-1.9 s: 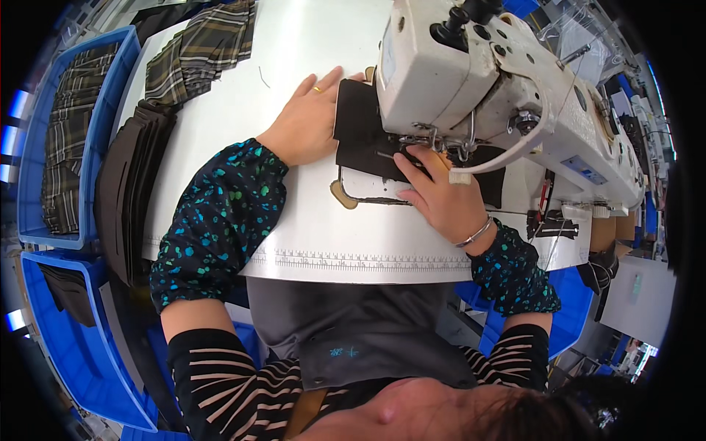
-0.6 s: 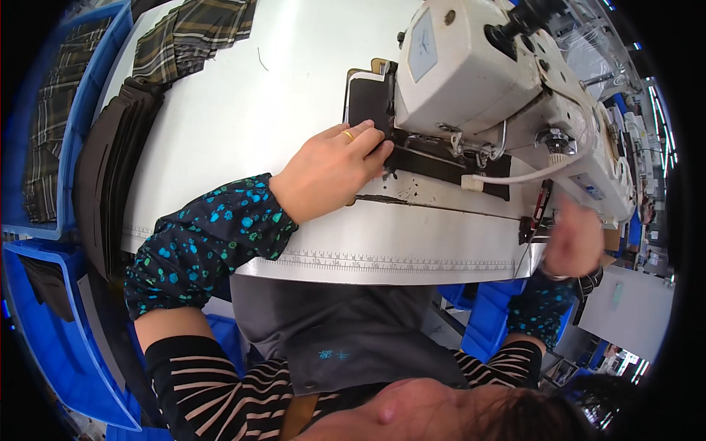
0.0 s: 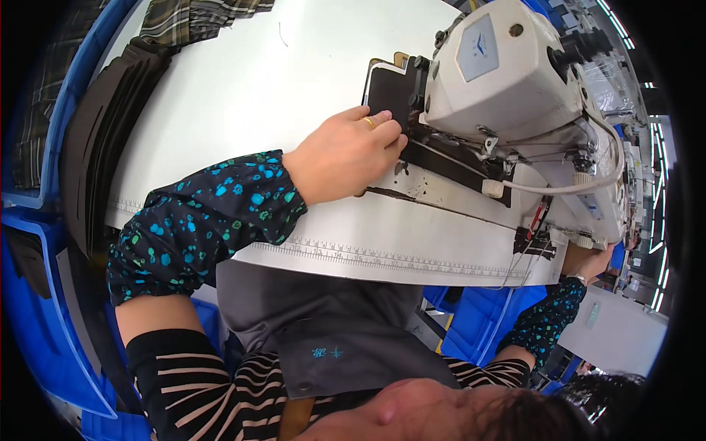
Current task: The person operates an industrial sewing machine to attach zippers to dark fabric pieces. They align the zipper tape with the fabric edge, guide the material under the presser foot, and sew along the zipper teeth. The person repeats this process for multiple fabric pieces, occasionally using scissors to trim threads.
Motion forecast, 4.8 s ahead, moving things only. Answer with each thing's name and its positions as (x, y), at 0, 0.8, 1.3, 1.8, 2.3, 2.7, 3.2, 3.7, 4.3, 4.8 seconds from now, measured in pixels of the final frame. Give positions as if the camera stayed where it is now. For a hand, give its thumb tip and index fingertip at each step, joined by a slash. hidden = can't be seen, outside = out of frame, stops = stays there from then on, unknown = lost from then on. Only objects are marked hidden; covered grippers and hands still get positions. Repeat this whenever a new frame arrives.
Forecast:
dark fabric piece with zipper: (430, 151) (429, 144) (429, 144) (429, 144) (443, 154) (434, 149) (466, 159) (473, 159) (473, 162) (402, 222)
left hand: (382, 162)/(396, 140) (372, 159)/(399, 136) (375, 160)/(400, 136) (382, 157)/(394, 140) (380, 153)/(384, 141) (370, 155)/(383, 142) (372, 149)/(386, 139) (371, 142)/(385, 135) (360, 145)/(369, 140) (368, 160)/(381, 140)
right hand: (613, 246)/(612, 238) (620, 241)/(616, 231) (614, 242)/(616, 234) (607, 254)/(607, 250) (422, 176)/(422, 168) (414, 174)/(411, 158) (413, 166)/(412, 148) (414, 162)/(413, 151) (413, 164)/(412, 152) (407, 201)/(411, 189)

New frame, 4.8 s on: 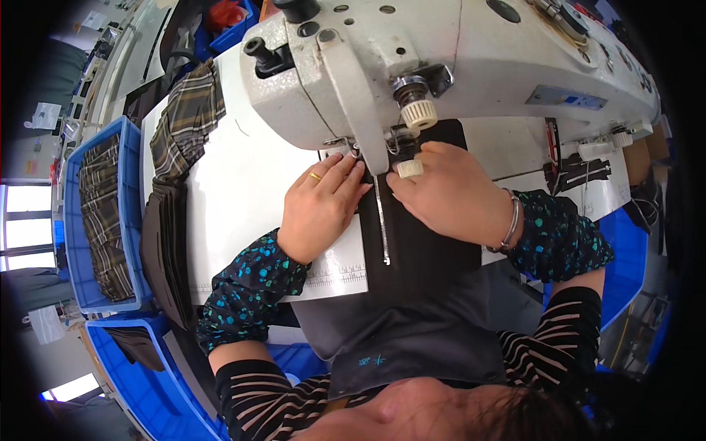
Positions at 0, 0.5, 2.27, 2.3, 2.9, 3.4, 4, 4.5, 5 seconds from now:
dark fabric piece with zipper: (414, 226) (416, 228) (405, 213) (407, 181) (418, 192) (417, 191) (433, 185) (437, 188) (419, 202)
left hand: (361, 186)/(361, 164) (372, 207)/(361, 165) (358, 194)/(357, 162) (356, 197)/(354, 164) (382, 264)/(384, 250) (382, 266)/(388, 251) (403, 269)/(393, 262) (395, 276)/(390, 270) (376, 284)/(375, 276)
right hand: (407, 206)/(408, 192) (398, 219)/(398, 181) (402, 258)/(393, 194) (401, 277)/(387, 208) (424, 247)/(403, 231) (419, 258)/(400, 234) (482, 248)/(474, 240) (483, 252)/(470, 241) (424, 272)/(411, 251)

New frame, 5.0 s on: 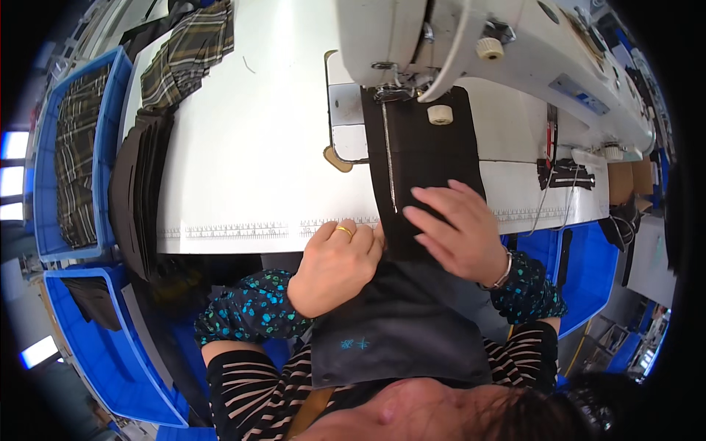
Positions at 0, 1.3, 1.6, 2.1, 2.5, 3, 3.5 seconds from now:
dark fabric piece with zipper: (425, 168) (405, 171) (402, 160) (411, 134) (395, 141) (407, 133) (390, 134)
left hand: (368, 247)/(368, 237) (377, 184)/(376, 125) (377, 169)/(374, 114) (378, 195)/(383, 153) (380, 159)/(379, 123) stops
right hand: (422, 238)/(415, 212) (396, 198)/(394, 140) (395, 184)/(400, 139) (398, 203)/(398, 159) (393, 169)/(397, 136) (407, 144)/(397, 124) (397, 155)/(392, 125)

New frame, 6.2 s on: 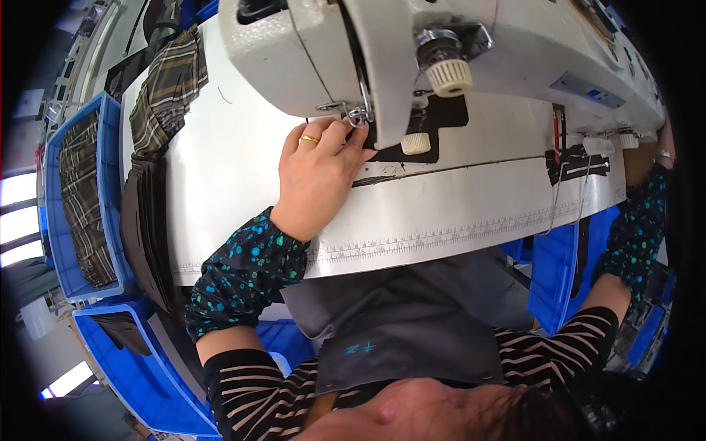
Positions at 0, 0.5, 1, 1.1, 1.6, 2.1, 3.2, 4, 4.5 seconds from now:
dark fabric piece with zipper: (414, 127) (419, 125) (423, 122) (430, 120) (403, 175) (397, 178) (408, 170) (425, 157) (420, 155)
left hand: (365, 155)/(361, 129) (361, 150)/(348, 145) (378, 162)/(369, 142) (420, 172)/(414, 135) (365, 205)/(356, 174) (375, 184)/(358, 132) (368, 174)/(350, 128) (360, 173)/(348, 123) (363, 171)/(347, 130)

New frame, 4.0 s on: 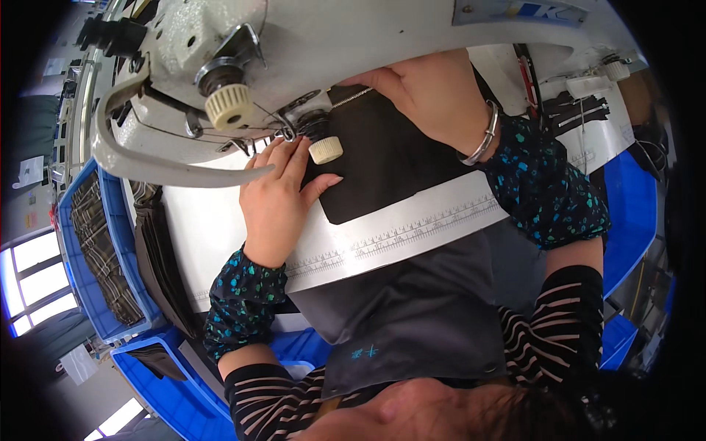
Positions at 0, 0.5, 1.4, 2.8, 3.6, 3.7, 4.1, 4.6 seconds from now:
dark fabric piece with zipper: (386, 149) (379, 148) (390, 130) (384, 248) (370, 252) (372, 254) (378, 259) (351, 234)
red-handled thread snips: (528, 79) (528, 79) (528, 79) (529, 62) (342, 172) (335, 179) (469, 80) (514, 114)
left hand: (332, 179)/(307, 133) (335, 176)/(308, 140) (349, 180)/(342, 149) (349, 215)/(308, 193) (361, 215)/(322, 217) (361, 215)/(322, 219) (357, 226)/(320, 239) (288, 224)/(259, 237)

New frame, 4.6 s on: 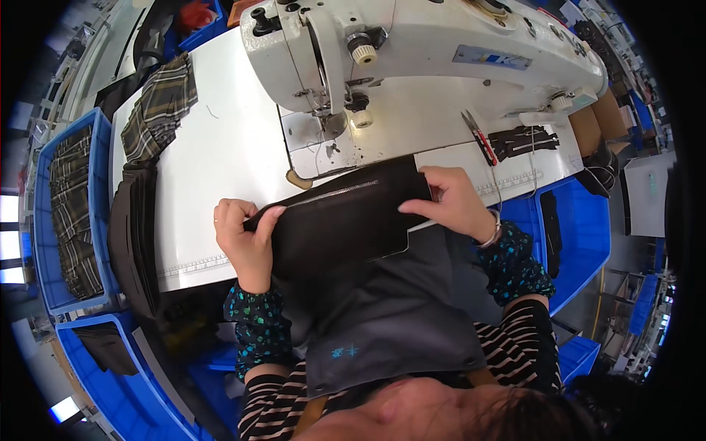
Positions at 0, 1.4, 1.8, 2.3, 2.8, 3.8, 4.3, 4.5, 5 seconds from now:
dark fabric piece with zipper: (340, 220) (312, 252) (313, 252) (317, 250) (331, 255) (318, 263) stops
red-handled thread snips: (480, 138) (480, 138) (480, 138) (480, 138) (480, 138) (480, 138) (480, 138) (478, 130) (426, 205)
left hand: (284, 205)/(255, 213) (325, 237)/(336, 234) (327, 232)/(337, 233) (336, 234)/(341, 233) (358, 238)/(347, 222) (331, 241)/(343, 234) (327, 239)/(340, 235) stops
right hand: (410, 207)/(417, 197) (368, 223)/(368, 224) (368, 223)/(365, 222) (364, 221)/(362, 228) (370, 197)/(372, 215) (365, 234)/(359, 231) (394, 189)/(399, 188) (475, 124)/(477, 119) (422, 197)/(416, 194)

